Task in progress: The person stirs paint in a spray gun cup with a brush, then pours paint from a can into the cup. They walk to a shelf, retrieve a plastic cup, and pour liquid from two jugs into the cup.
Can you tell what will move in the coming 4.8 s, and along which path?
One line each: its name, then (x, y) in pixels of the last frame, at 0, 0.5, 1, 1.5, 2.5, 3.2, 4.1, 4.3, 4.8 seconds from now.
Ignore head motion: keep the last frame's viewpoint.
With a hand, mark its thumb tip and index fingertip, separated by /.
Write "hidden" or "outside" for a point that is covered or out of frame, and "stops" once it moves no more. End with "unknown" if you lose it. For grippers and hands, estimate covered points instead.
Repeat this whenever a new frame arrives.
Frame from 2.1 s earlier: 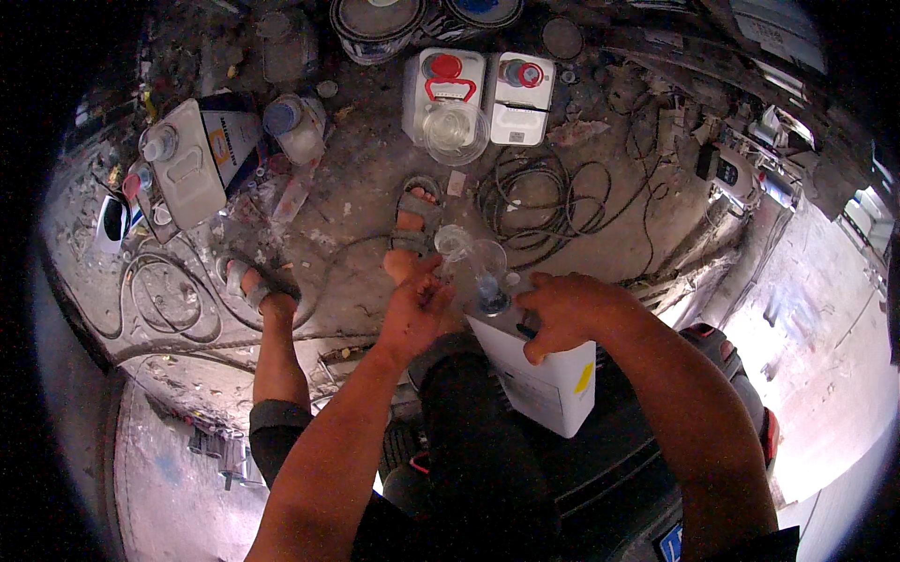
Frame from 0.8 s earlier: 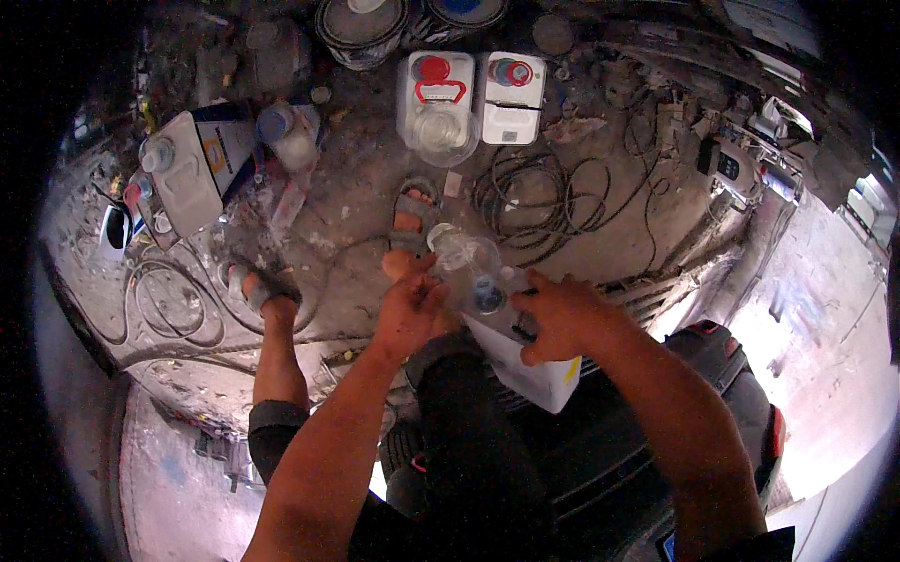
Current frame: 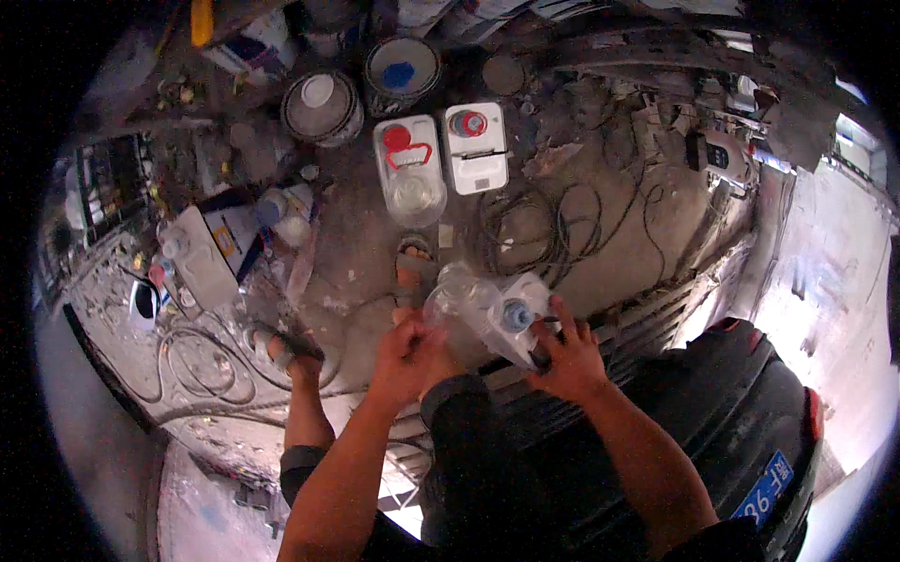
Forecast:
large white jug with black handle: (509, 320) (586, 179) (580, 145) stops
clear plastic cup: (458, 299) (293, 259) (286, 235) (282, 246) stops
white metal can with blue spout: (475, 148) (475, 148) (475, 148) (475, 148) (476, 139) (497, 265) (457, 325) (457, 324) (448, 322)
red cap with pull ring: (472, 124) (472, 124) (472, 124) (472, 124) (472, 124) (498, 279) hidden hidden hidden
left hand: (433, 338)/(430, 335) (292, 296)/(293, 291) (279, 274)/(280, 273) (288, 287)/(286, 281) (306, 355)/(313, 354) (467, 363)/(478, 336) (442, 393)/(446, 372) (439, 390)/(445, 370) (433, 383)/(432, 341)
right hand: (538, 374)/(539, 320) (606, 207)/(645, 186) (587, 160)/(628, 150) (567, 180)/(605, 156) (447, 162)/(497, 124) (507, 309)/(509, 262) (456, 376)/(440, 335) (450, 376)/(444, 332) (441, 371)/(433, 332)

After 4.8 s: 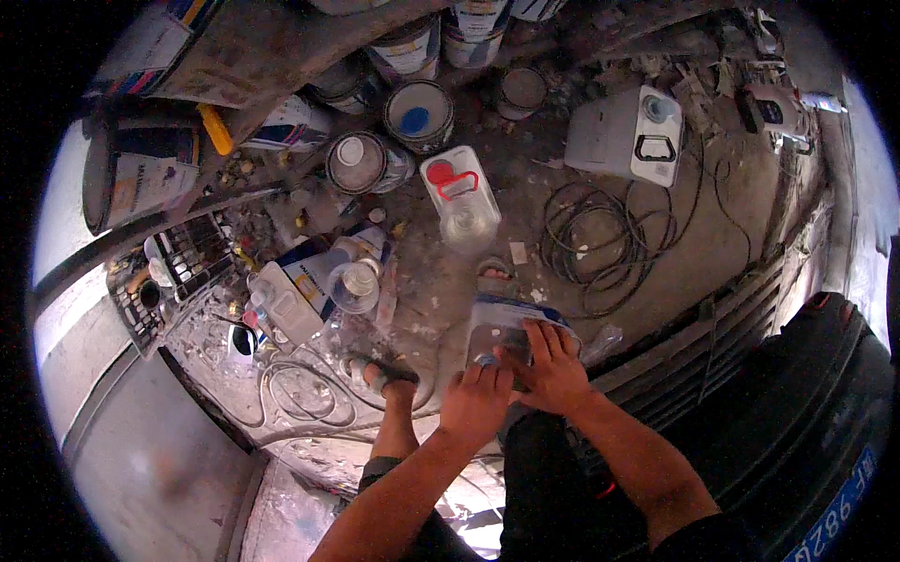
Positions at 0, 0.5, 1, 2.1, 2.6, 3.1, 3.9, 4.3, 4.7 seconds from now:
white metal can with blue spout: (515, 337) (482, 348) (445, 374) (467, 367) (469, 362) (496, 348) (521, 317) stops
red cap with pull ring: hidden hidden hidden (449, 385) (442, 378) (412, 438) (415, 451) stops
left hand: (502, 396)/(498, 357) (461, 393)/(468, 364) (419, 407)/(422, 398) (442, 380)/(430, 366) (438, 375)/(432, 374) (423, 436)/(423, 432) (427, 450)/(426, 445) stops
right hand: (513, 385)/(501, 348) (494, 397)/(477, 361) (443, 425)/(430, 382) (468, 408)/(461, 363) (470, 399)/(461, 366) (506, 379)/(521, 328) (512, 317)/(529, 258) (503, 314)/(522, 257) (503, 318)/(523, 262)

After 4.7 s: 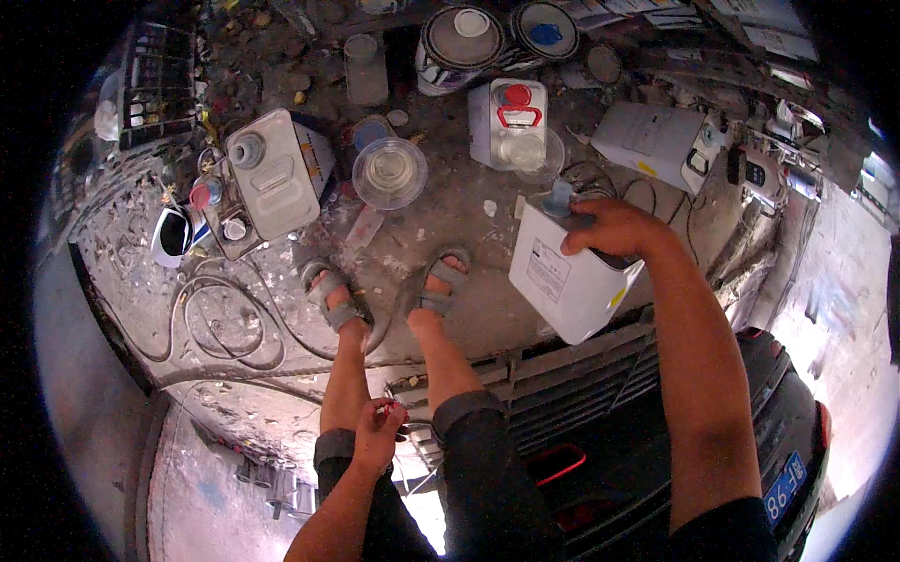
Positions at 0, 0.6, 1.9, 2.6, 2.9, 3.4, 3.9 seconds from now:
white metal can with blue spout: (571, 268) (567, 269) (563, 274) (548, 263) (535, 265) (469, 271) (467, 277)
right hand: (570, 256)/(577, 210) (566, 253)/(573, 211) (561, 258)/(568, 217) (548, 268)/(569, 219) (534, 292)/(556, 226) (478, 295)/(475, 216) (448, 283)/(458, 216)

